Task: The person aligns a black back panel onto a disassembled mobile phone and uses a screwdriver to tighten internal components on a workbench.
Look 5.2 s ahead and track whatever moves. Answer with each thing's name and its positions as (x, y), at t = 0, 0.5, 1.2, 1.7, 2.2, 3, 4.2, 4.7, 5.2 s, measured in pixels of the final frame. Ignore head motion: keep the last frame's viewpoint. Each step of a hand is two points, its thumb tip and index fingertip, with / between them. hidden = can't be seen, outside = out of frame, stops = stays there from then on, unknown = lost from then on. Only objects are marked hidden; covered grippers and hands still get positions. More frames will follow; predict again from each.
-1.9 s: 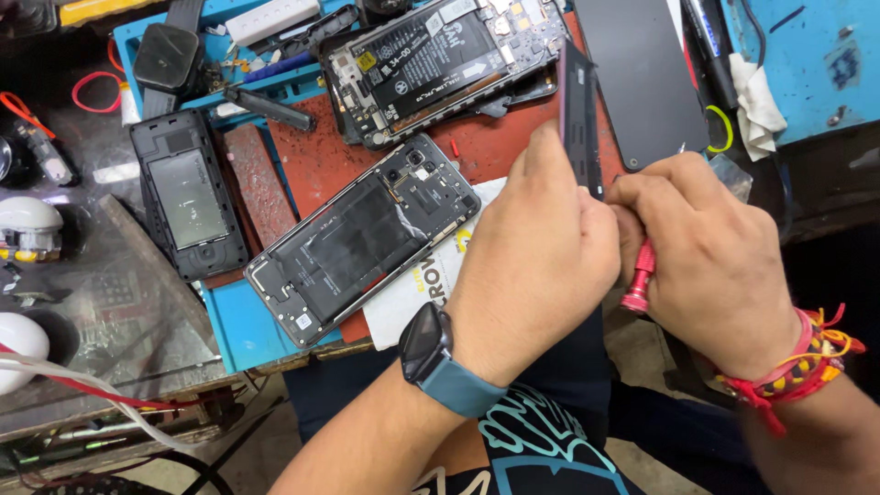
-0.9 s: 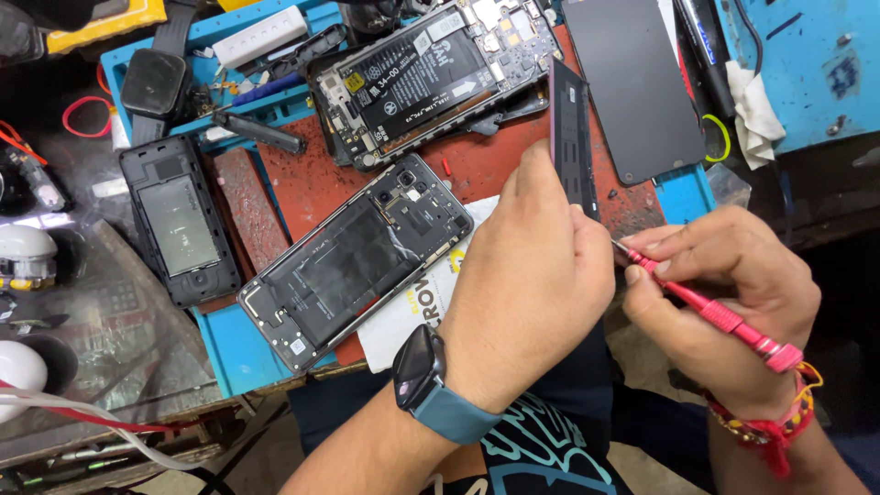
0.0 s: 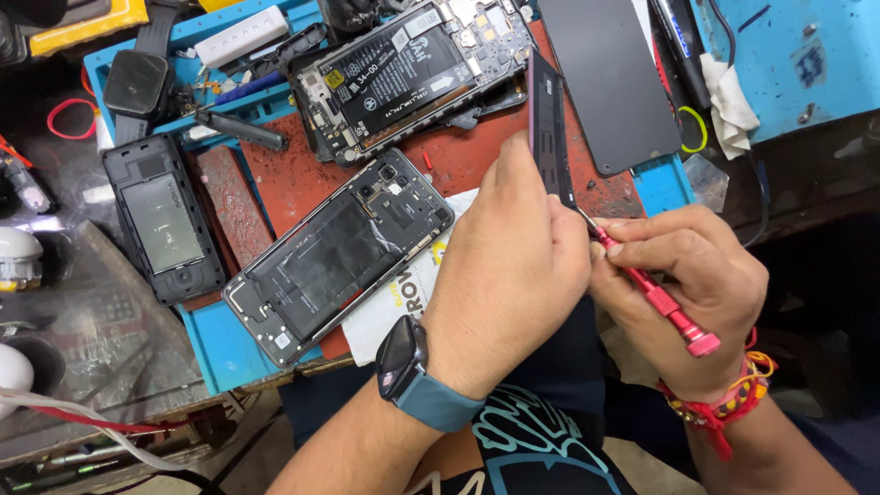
red precision screwdriver: (652, 290) (664, 289) (650, 270) (616, 264) (679, 223) (686, 271) (673, 272) (663, 271) (673, 278)
right hand: (590, 250)/(622, 249) (602, 250)/(633, 250) (593, 232)/(620, 227) (584, 216)/(580, 187) (649, 166)/(663, 167) (608, 238)/(637, 237) (599, 233)/(628, 239) (589, 229)/(619, 234) (601, 237)/(627, 242)

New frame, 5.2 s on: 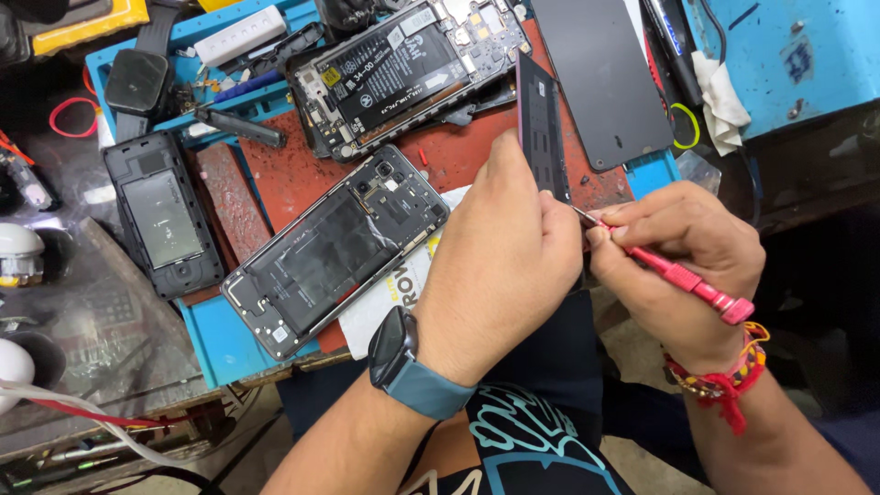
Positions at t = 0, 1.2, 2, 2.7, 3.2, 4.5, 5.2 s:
black phone back panel: (545, 143) (544, 144) (544, 146) (542, 145) (538, 147) (551, 159) (547, 171)
red precision screwdriver: (667, 268) (654, 256) (648, 255) (632, 249) (686, 254) (743, 206) (720, 256)
left hand: (551, 197)/(527, 176) (552, 197)/(527, 176) (551, 199)/(527, 179) (545, 199)/(525, 176) (546, 194)/(527, 169) (553, 211)/(535, 182) (549, 221)/(523, 152)
right hand: (596, 230)/(621, 234) (584, 216)/(615, 224) (585, 216)/(613, 225) (573, 207)/(597, 207) (615, 203)/(639, 196) (681, 119)/(665, 139) (651, 223)/(656, 202)

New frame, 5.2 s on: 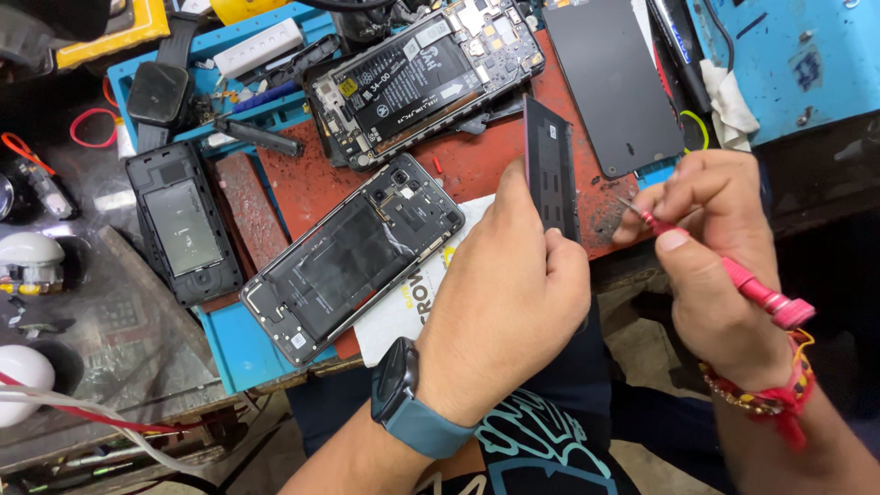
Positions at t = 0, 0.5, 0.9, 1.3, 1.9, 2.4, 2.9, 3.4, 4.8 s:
red precision screwdriver: (726, 268) (678, 276) (658, 277) (669, 265) (670, 265) (674, 269) (660, 255) (676, 262) (679, 253)
left hand: (556, 234)/(529, 165) (564, 232)/(508, 149) (560, 238)/(516, 151) (559, 242)/(514, 150) (558, 244)/(513, 152) stops
right hand: (657, 235)/(662, 214) (605, 246)/(634, 244) (588, 233)/(618, 237) (600, 221)/(626, 226) (599, 226)/(628, 233) (600, 226)/(626, 234) (594, 214)/(622, 227) (600, 220)/(629, 234) (599, 210)/(624, 220)

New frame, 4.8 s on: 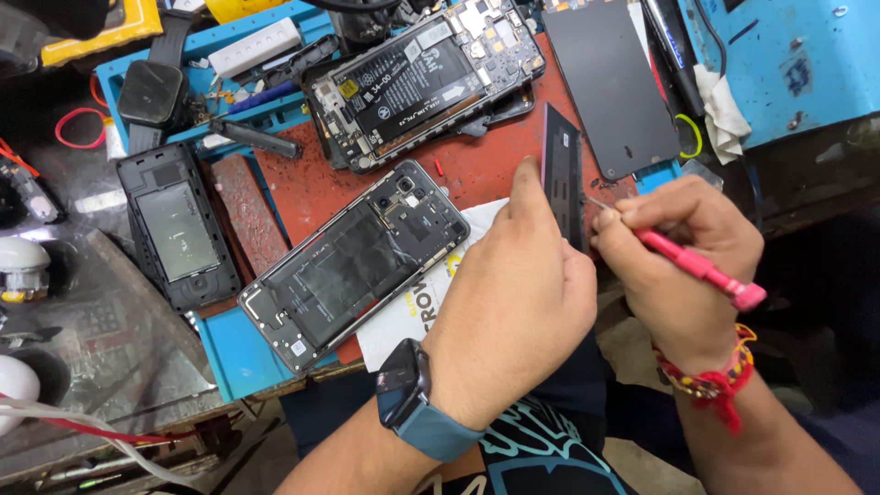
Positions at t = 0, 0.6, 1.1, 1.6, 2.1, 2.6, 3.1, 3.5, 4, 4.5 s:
red precision screwdriver: (681, 257) (684, 258) (678, 251) (684, 259) (685, 251) (714, 261) (693, 222) (759, 291) (691, 249) (669, 250)
left hand: (564, 251)/(520, 162) (565, 250)/(519, 158) (562, 250)/(518, 161) (564, 251)/(517, 163) (565, 250)/(521, 159) (562, 243)/(546, 184) (559, 245)/(538, 188) (562, 247)/(538, 193) (564, 246)/(538, 202) (562, 246)/(544, 201)
right hand: (602, 214)/(627, 224) (602, 221)/(627, 229) (602, 214)/(624, 225) (603, 223)/(630, 231) (606, 212)/(631, 221) (646, 200)/(647, 181) (660, 160)/(664, 172) (687, 210)/(689, 200) (611, 210)/(640, 213) (597, 203)/(623, 209)

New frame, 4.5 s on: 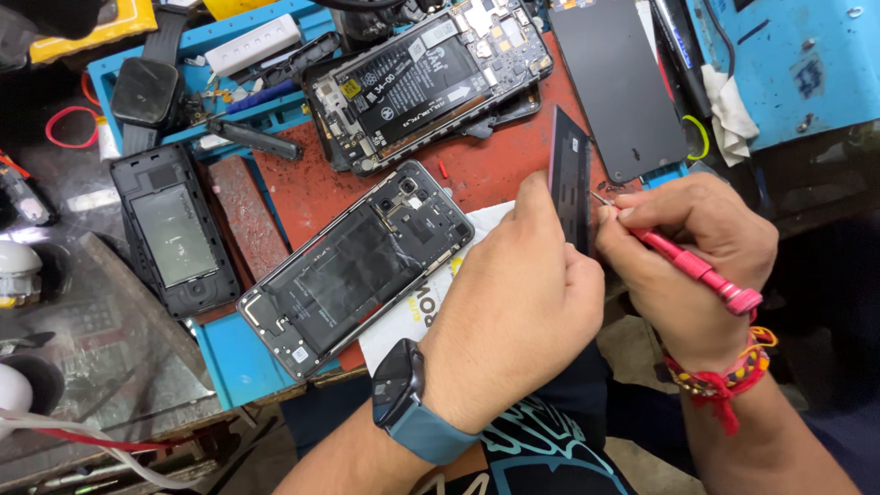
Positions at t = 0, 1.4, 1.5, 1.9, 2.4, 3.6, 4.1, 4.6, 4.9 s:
red precision screwdriver: (679, 257) (679, 253) (678, 251) (674, 239) (687, 249) (660, 239) (658, 228) (670, 229) (661, 226)
right hand: (606, 208)/(632, 215) (606, 205)/(633, 206) (603, 201)/(630, 203) (609, 196)/(629, 197) (611, 204)/(638, 205) (604, 186)/(623, 195) (605, 178)/(624, 190) (605, 182)/(626, 185) (600, 177)/(617, 181)

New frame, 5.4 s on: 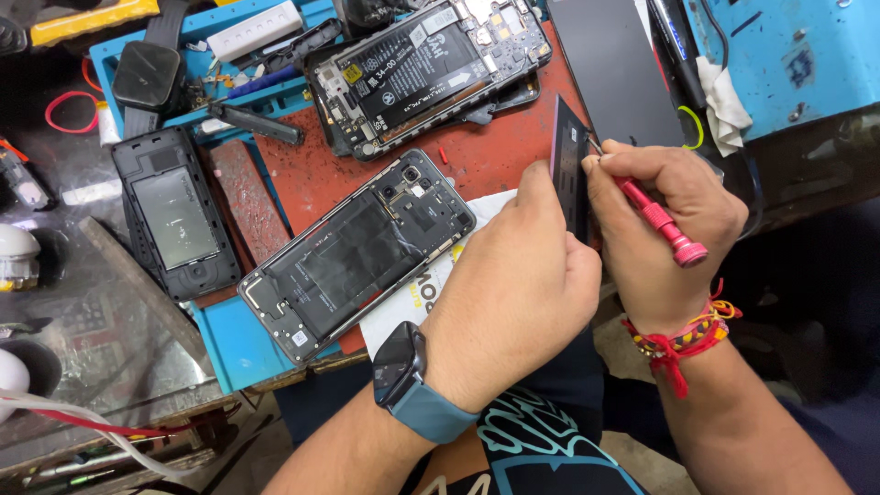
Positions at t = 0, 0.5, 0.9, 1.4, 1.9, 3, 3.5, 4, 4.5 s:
black phone back panel: (571, 184) (571, 183) (582, 188) (571, 193) (574, 194) (576, 196) (577, 195) (582, 198) (582, 201)
red precision screwdriver: (650, 210) (644, 205) (739, 197) (708, 152) (648, 141) (688, 173) (716, 134) (679, 153) (761, 110)
left hand: (568, 241)/(547, 195) (568, 237)/(548, 187) (570, 237)/(542, 184) (569, 235)/(549, 180) (564, 241)/(557, 169) (571, 236)/(565, 164) (569, 243)/(556, 183) (573, 249)/(560, 191) (572, 246)/(557, 196)
right hand: (592, 160)/(608, 158) (599, 155)/(616, 158) (681, 143)/(695, 137) (627, 137)/(644, 108) (610, 135)/(622, 129) (619, 168)/(622, 147) (667, 105)/(684, 122) (618, 133)/(620, 112) (684, 97)/(707, 115)

